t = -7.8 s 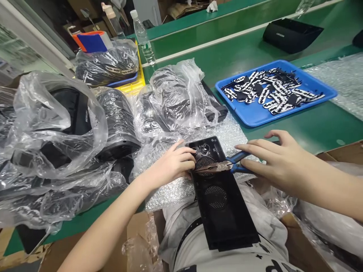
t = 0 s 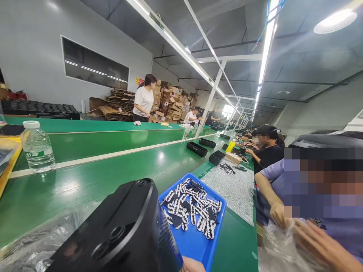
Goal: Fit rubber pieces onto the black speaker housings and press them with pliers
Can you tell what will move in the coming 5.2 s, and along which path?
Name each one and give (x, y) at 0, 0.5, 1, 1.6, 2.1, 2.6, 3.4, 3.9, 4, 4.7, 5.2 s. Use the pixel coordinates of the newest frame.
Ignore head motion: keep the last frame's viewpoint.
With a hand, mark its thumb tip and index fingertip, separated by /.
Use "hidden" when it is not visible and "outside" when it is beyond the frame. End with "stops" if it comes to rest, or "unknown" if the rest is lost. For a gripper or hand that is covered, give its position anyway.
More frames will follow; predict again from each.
black speaker housing: hidden hidden (149, 259) (133, 243) outside hidden hidden hidden hidden hidden hidden

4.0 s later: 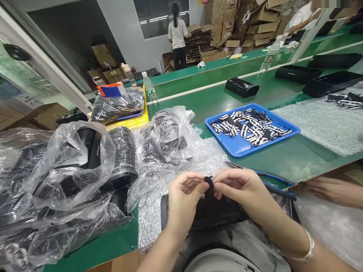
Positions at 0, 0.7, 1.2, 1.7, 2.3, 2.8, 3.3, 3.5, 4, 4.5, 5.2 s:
black speaker housing: (204, 209) (204, 209) (204, 209) (203, 207) (212, 206) (196, 181) (196, 181) (195, 181) (196, 179) (197, 179) (201, 191)
black rubber button strip: (209, 186) (205, 192) (201, 198) (209, 182) (232, 182) (197, 179) (194, 178) (194, 179) (194, 174) (194, 176) (197, 183)
left hand: (210, 182)/(206, 179) (204, 195)/(204, 192) (189, 192)/(195, 197) (195, 190)/(198, 195) (185, 229)/(191, 192) (176, 180)/(183, 171) (176, 177)/(185, 173) (180, 177)/(186, 176) (185, 179)/(187, 180) (184, 179)/(187, 179) (190, 194)/(192, 191)
right hand: (210, 186)/(211, 190) (212, 200)/(212, 207) (293, 189)/(291, 192) (232, 201)/(222, 191) (226, 187)/(226, 173) (196, 180)/(192, 177) (193, 181)/(189, 178) (191, 183)/(189, 179) (201, 168)/(208, 174) (201, 172)/(206, 177) (208, 183)/(212, 188)

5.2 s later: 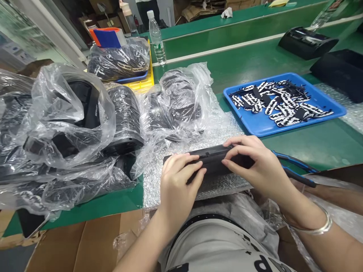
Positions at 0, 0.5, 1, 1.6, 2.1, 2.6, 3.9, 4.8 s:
black speaker housing: (209, 165) (211, 165) (211, 165) (209, 162) (215, 154) (225, 190) (230, 189) (233, 188)
blue-handled needle-nose pliers: (279, 160) (279, 160) (279, 160) (279, 160) (274, 156) (277, 163) hidden (253, 172)
black rubber button strip: (210, 157) (213, 160) (212, 159) (210, 156) (219, 146) hidden hidden hidden
left hand: (201, 167)/(204, 165) (205, 179)/(208, 176) (205, 176)/(208, 174) (201, 173)/(206, 169) (189, 165)/(196, 144) (215, 201)/(192, 171) (203, 167)/(202, 172) (205, 181)/(203, 175)
right hand: (223, 158)/(226, 164) (227, 168)/(227, 170) (226, 167)/(223, 170) (220, 166)/(216, 166) (271, 159)/(273, 147) (280, 173)/(274, 175) unknown

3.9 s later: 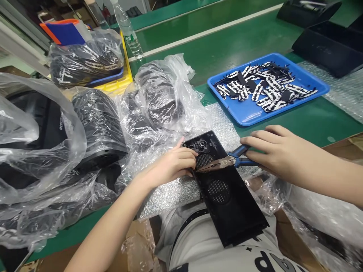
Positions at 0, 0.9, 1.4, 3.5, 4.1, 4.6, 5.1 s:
black speaker housing: (222, 189) (225, 187) (224, 185) (224, 188) (213, 188) (240, 160) (209, 144)
blue-handled needle-nose pliers: hidden (244, 165) (250, 171) (258, 189) (291, 192) (323, 196) (257, 146)
left hand: (192, 169)/(193, 175) (197, 182)/(194, 177) (197, 169)/(195, 173) (201, 195)/(195, 200) (196, 186)/(197, 195) (215, 171)/(207, 174) (205, 145)/(196, 121)

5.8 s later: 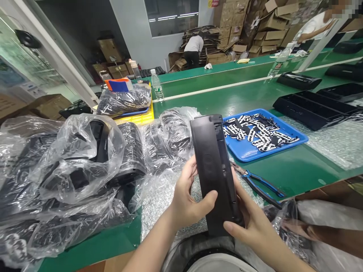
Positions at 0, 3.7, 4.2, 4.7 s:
black speaker housing: (217, 174) (217, 101) stops
black speaker housing: hidden (221, 219) (185, 245) (211, 208)
left hand: (218, 191)/(206, 153) outside/(181, 202) (189, 254)/(183, 217) (183, 232)/(193, 211)

